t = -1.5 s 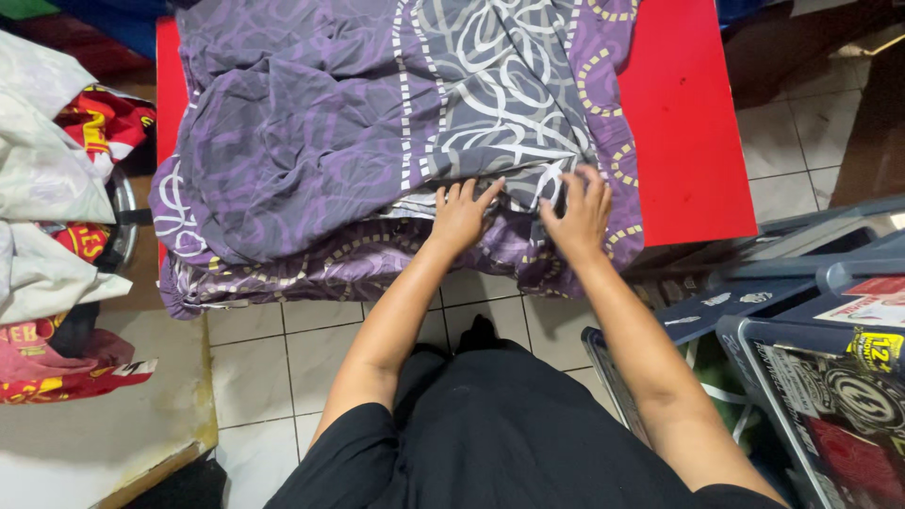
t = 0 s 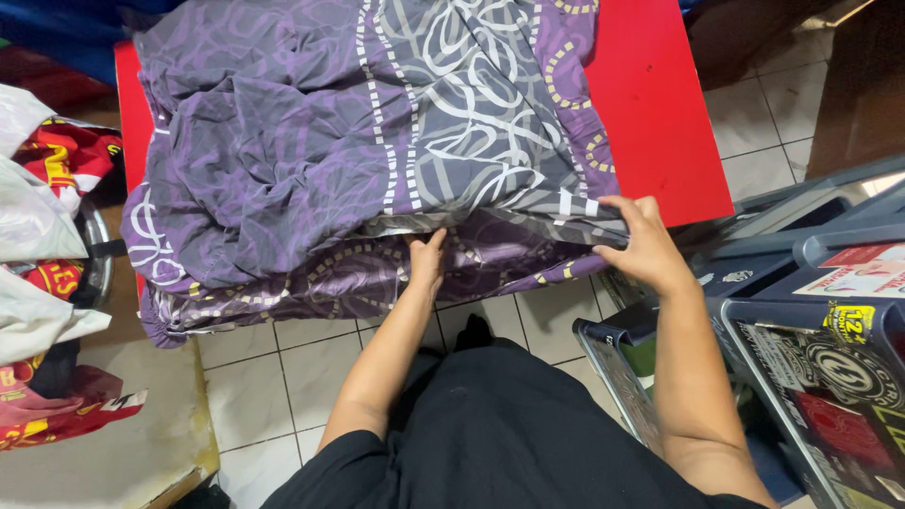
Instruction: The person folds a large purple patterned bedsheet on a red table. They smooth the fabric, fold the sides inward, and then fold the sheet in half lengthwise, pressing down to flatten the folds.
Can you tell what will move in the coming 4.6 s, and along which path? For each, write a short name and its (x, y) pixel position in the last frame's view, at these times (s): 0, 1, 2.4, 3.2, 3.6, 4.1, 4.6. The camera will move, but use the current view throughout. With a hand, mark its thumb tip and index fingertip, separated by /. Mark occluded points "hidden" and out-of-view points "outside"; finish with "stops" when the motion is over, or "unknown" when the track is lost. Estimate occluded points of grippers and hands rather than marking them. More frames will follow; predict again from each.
purple patterned bedsheet: (375, 148) (353, 159) (345, 153) (352, 158) (368, 153) (363, 155) (369, 150)
left hand: (442, 228)/(419, 214) (436, 258)/(411, 232) (388, 254)/(373, 208) (351, 239)/(355, 234) (365, 286)/(370, 267) (369, 342)/(366, 327) (268, 288)/(269, 290)
right hand: (612, 246)/(614, 208) (516, 154)/(515, 153) (544, 185)/(533, 162) (528, 199)/(521, 186) (490, 230)/(491, 200) (496, 217)/(494, 184) (496, 217)/(498, 178)

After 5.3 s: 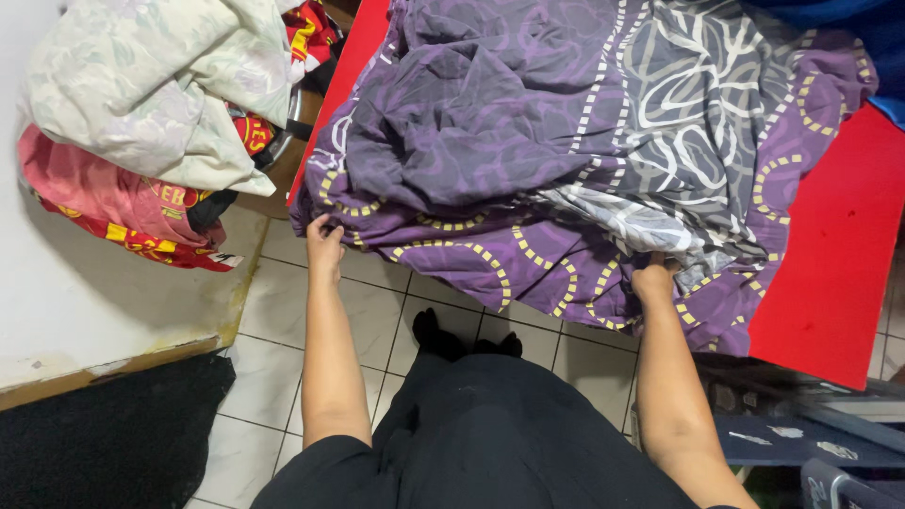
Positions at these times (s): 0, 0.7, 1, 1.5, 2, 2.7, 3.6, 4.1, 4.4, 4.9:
purple patterned bedsheet: (563, 156) (565, 167) (580, 185) (618, 187) (581, 163) (582, 155) (609, 150) (603, 154) (641, 147) (596, 137)
left hand: (343, 222)/(327, 210) (556, 286)/(551, 253) (562, 296)/(559, 270) (624, 322)/(625, 304) (645, 310)/(674, 281) (606, 325)/(620, 318) (749, 234)/(781, 218) (706, 258)/(729, 246) (782, 249)/(806, 219) (761, 277)/(814, 257)
right hand: (639, 270)/(666, 233) (844, 393)/(845, 367) outside (800, 451)/(784, 429) (728, 329)/(738, 321) (777, 337)/(778, 333) (760, 340)/(832, 335) (821, 361)/(841, 338) (700, 340)/(697, 323) (713, 313)/(725, 307)

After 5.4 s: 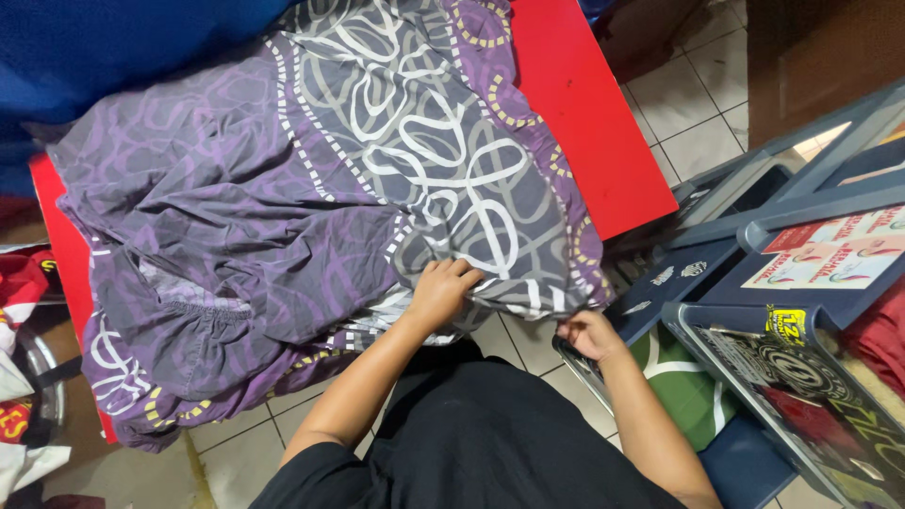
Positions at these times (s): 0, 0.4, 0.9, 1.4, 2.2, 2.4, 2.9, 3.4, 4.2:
purple patterned bedsheet: (322, 209) (330, 226) (333, 243) (319, 262) (281, 260) (257, 256) (292, 229) (293, 239) (303, 237)
left hand: (464, 289)/(481, 276) (464, 321)/(467, 295) (391, 299)/(394, 275) (412, 340)/(402, 317) (147, 402)/(147, 388) (204, 382)/(195, 366) (217, 365)/(202, 349) (164, 399)/(187, 385) (161, 397)/(159, 389)
right hand: (553, 316)/(553, 305) (505, 335)/(509, 291) (547, 350)/(523, 324) (430, 325)/(406, 292) (336, 388)/(306, 350) (256, 411)/(224, 359) (233, 315)/(232, 306) (248, 452)/(228, 428) (283, 365)/(268, 346)

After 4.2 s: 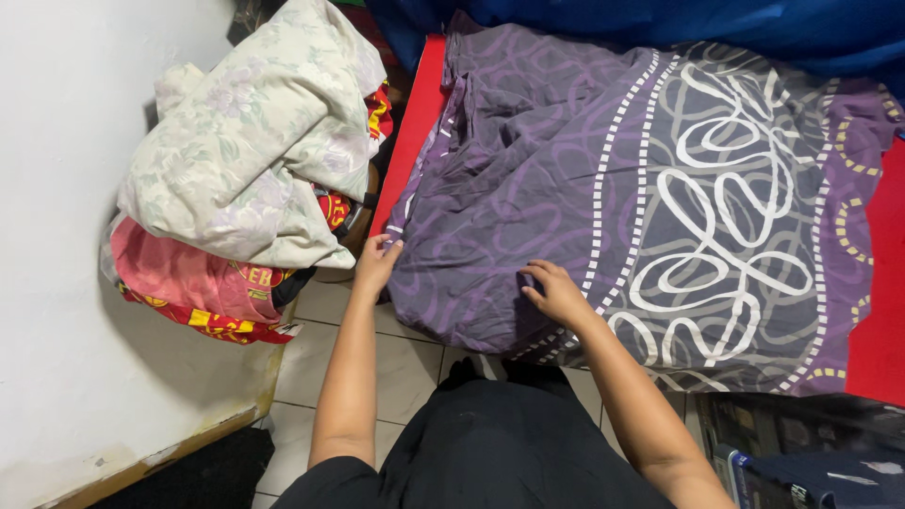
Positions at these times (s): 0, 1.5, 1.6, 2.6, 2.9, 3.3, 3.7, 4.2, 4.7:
purple patterned bedsheet: (629, 212) (611, 137) (610, 132) (607, 120) (601, 116) (602, 124) (592, 151) (611, 173) (611, 189)
left hand: (400, 243)/(391, 235) (430, 241)/(418, 235) (427, 239)/(416, 235) (450, 250)/(439, 238) (446, 254)/(437, 241) (398, 240)/(397, 245) (405, 237)/(400, 240) (421, 249)/(405, 245) (369, 237)/(369, 241)
right hand: (526, 292)/(523, 269) (462, 115)/(462, 95) (472, 92)/(467, 67) (445, 107)/(461, 105) (460, 58)/(460, 69) (459, 101)/(456, 83) (515, 233)/(509, 222) (531, 278)/(534, 250) (528, 281)/(531, 252)

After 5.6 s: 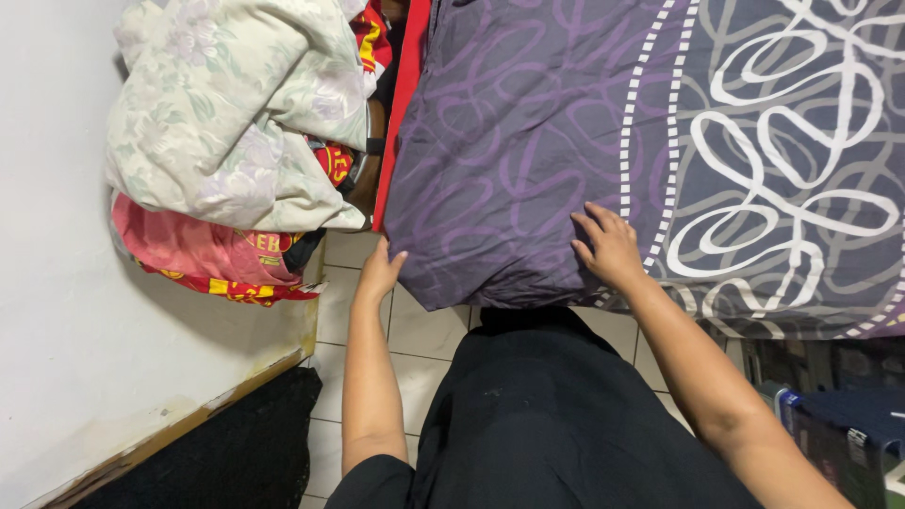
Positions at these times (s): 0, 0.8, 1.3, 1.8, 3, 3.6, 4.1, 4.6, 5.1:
purple patterned bedsheet: (651, 113) (660, 96) (632, 84) (653, 84) (688, 137) (707, 136) (712, 135) (726, 123) (721, 133)
left hand: (407, 252)/(389, 232) (454, 212)/(425, 188) (439, 108)/(428, 118) (407, 90)/(402, 100) (522, 197)/(514, 160) (761, 240)/(763, 207) (793, 251)/(792, 201) (783, 283)/(789, 224) (805, 257)/(812, 204)
right hand: (576, 246)/(577, 218) (606, 181)/(610, 172) (556, 137)/(556, 133) (562, 144)/(562, 138) (733, 246)/(756, 222) outside outside outside outside

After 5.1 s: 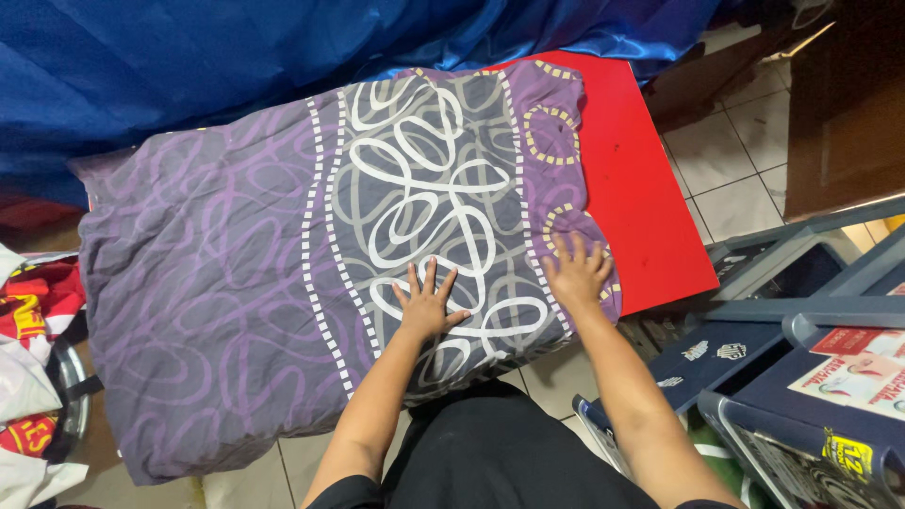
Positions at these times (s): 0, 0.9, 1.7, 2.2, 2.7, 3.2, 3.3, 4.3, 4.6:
purple patterned bedsheet: (346, 257) (345, 248) (350, 250) (343, 257) (340, 256) (332, 232) (331, 234) (333, 220) (351, 231)
left hand: (469, 317)/(455, 270) (482, 292)/(483, 253) (432, 256)/(421, 226) (461, 271)/(455, 235) (486, 247)/(488, 215) (491, 221)/(498, 187) (490, 220)/(499, 188) (496, 208)/(501, 180) (524, 211)/(532, 180)
right hand: (545, 262)/(557, 236) (587, 173)/(585, 171) (490, 243)/(491, 214) (546, 246)/(550, 223) (575, 164)/(579, 144) (525, 240)/(506, 219) (530, 247)/(508, 230) (597, 117)/(599, 105) (587, 92)/(585, 83)

